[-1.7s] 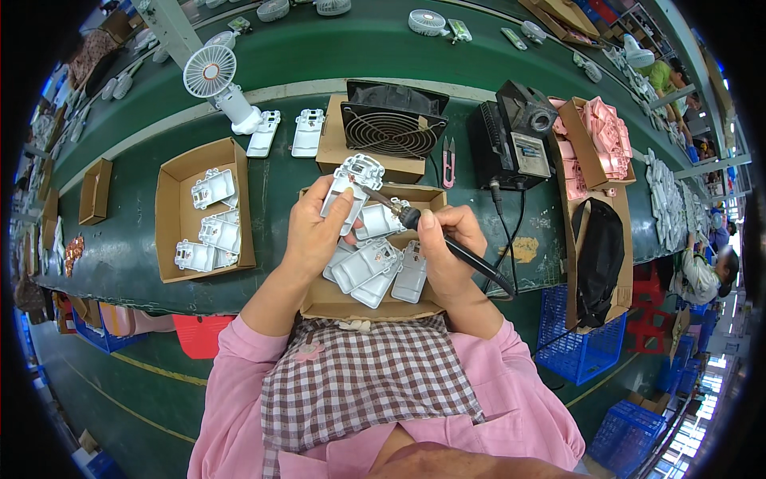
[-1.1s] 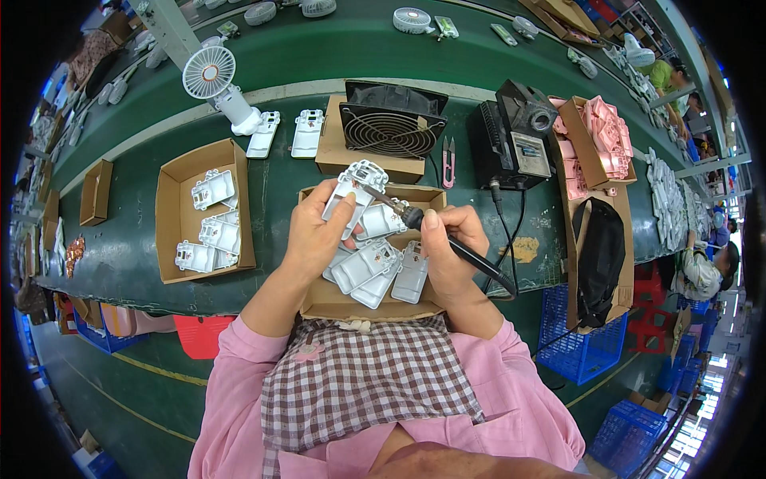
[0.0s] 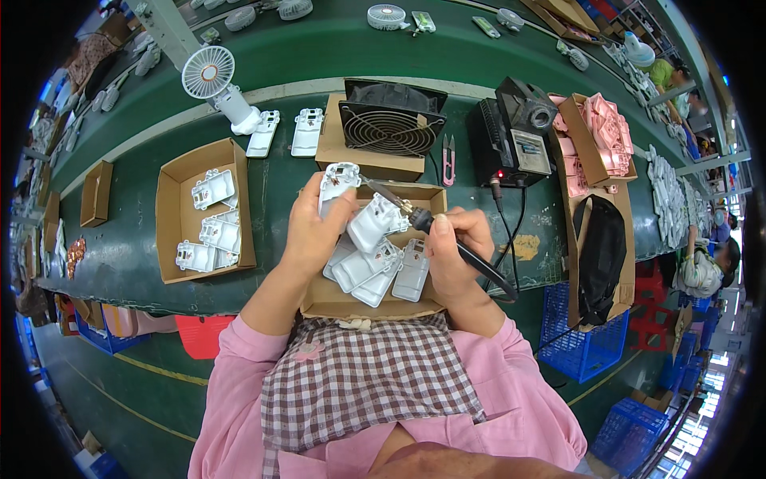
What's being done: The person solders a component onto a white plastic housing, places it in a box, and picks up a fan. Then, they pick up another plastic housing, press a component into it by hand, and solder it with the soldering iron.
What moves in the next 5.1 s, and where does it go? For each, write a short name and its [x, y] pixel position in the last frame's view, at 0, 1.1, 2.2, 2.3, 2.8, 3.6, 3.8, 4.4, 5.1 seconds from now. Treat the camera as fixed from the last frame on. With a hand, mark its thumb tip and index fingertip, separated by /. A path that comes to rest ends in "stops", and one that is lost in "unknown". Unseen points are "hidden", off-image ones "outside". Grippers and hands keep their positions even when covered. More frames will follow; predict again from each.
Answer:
black soldering iron: [432, 229] [416, 227] [417, 221] [419, 222] [449, 224] [448, 212] [446, 209] [448, 217] [443, 222]
stack of white plastic housings: [339, 192] [342, 199] [348, 197] [351, 197] [341, 250] stops
left hand: [351, 194]/[345, 183] [344, 192]/[353, 188] [351, 193]/[359, 191] [351, 196]/[359, 193] [87, 401]/[70, 397] unknown
right hand: [435, 221]/[442, 226] [414, 218]/[421, 224] [415, 213]/[423, 219] [419, 212]/[428, 221] [456, 210]/[460, 222] [456, 199]/[456, 213] [455, 199]/[455, 209] [456, 203]/[460, 216] [447, 210]/[453, 220]

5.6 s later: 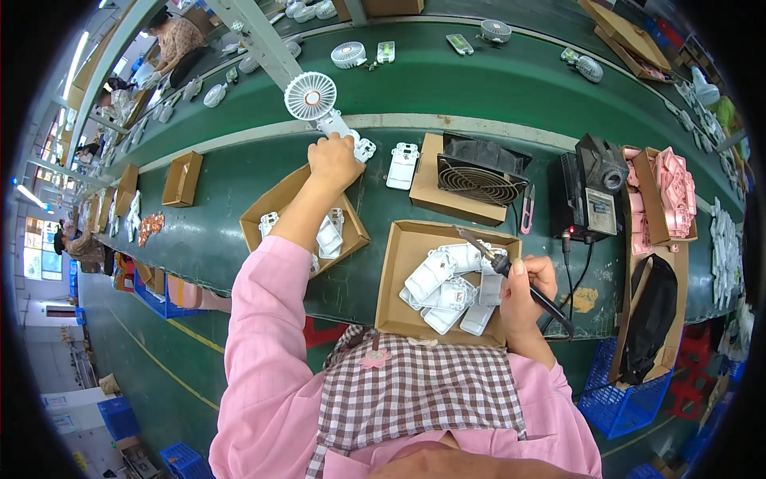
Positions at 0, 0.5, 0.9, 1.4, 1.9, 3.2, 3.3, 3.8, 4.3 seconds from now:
black soldering iron: [511, 274] [510, 276] [512, 280] [512, 285] hidden [525, 294] stops
white portable fan: [323, 114] [319, 112] [322, 112] [319, 118] [319, 123] [327, 131] stops
stack of white plastic housings: [328, 235] [328, 235] [328, 235] [328, 235] [328, 235] [307, 274] [304, 274] [309, 234] [328, 240]
white plastic housing: [361, 152] [353, 152] [348, 158] [348, 173] stops
left hand: [361, 165]/[345, 148] [351, 168]/[332, 154] [343, 145]/[314, 143] [334, 136]/[329, 119] [333, 141]/[329, 121] [318, 280]/[300, 250] [315, 276]/[298, 251] [315, 232]/[298, 209] [333, 233]/[321, 214]

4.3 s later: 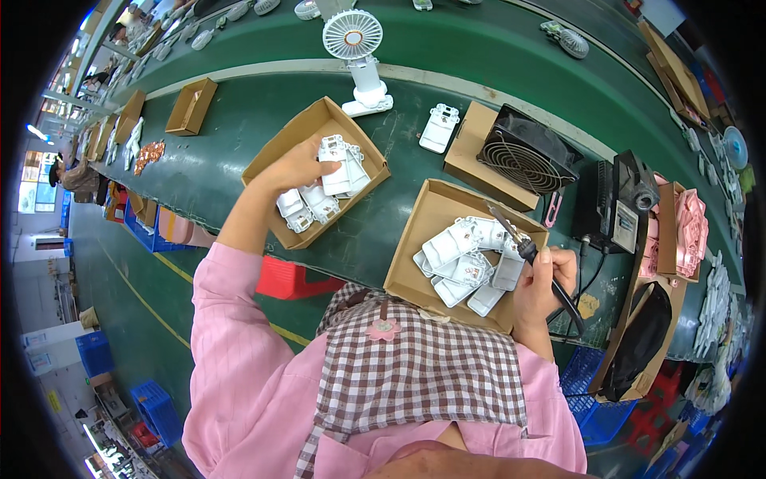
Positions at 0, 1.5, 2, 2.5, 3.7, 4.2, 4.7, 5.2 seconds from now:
black soldering iron: [535, 260] [535, 265] [536, 263] [536, 264] [516, 255] stops
open cardboard box: [317, 171] [317, 171] [314, 179] [300, 183] [300, 169] stops
stack of white plastic housings: [335, 165] [364, 173] [360, 207] [338, 180] [447, 202] stops
left hand: [338, 161]/[326, 140] [375, 177]/[358, 151] [356, 219]/[354, 179] [358, 187]/[346, 158] [464, 211]/[465, 192] stops
right hand: [544, 250]/[544, 263] [541, 254]/[543, 264] [544, 254]/[545, 263] [544, 256]/[545, 264] [519, 247]/[523, 255] stops

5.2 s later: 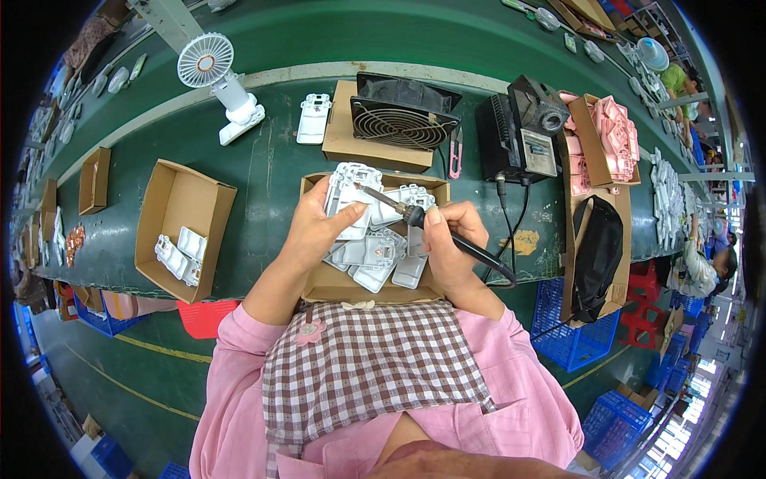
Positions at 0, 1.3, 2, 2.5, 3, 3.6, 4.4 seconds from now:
stack of white plastic housings: [353, 199] [340, 193] stops
left hand: [364, 204]/[361, 183] [343, 190]/[347, 179] [344, 192]/[348, 179] [347, 195]/[352, 183] [349, 196]/[355, 185] [347, 196]/[350, 176] [343, 189]/[352, 181]

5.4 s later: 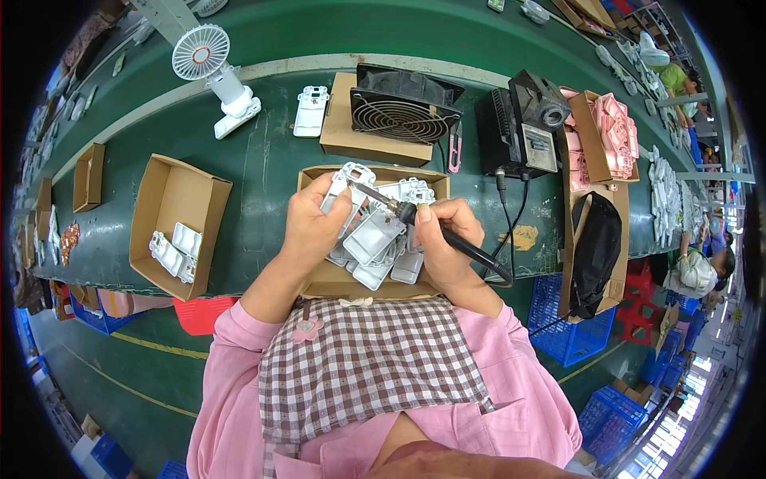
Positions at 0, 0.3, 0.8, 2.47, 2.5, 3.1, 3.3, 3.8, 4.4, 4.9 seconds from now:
black soldering iron: [420, 222] [420, 220] [447, 221] [443, 215] [442, 214] [448, 220] [438, 227] [427, 216] stops
stack of white plastic housings: [347, 193] [345, 201] [342, 214] [342, 214] [342, 214] hidden hidden hidden hidden hidden
stack of white plastic housings: [176, 253] [176, 253] [176, 253] [191, 250] [190, 250] [312, 176] [341, 173] [344, 173] [347, 173] [351, 175]
right hand: [421, 210]/[427, 220] [417, 210]/[424, 217] [451, 206]/[454, 217] [450, 199]/[453, 214] [450, 198]/[453, 213] [455, 211]/[458, 216] [442, 222]/[448, 219] [428, 207]/[434, 213] stops

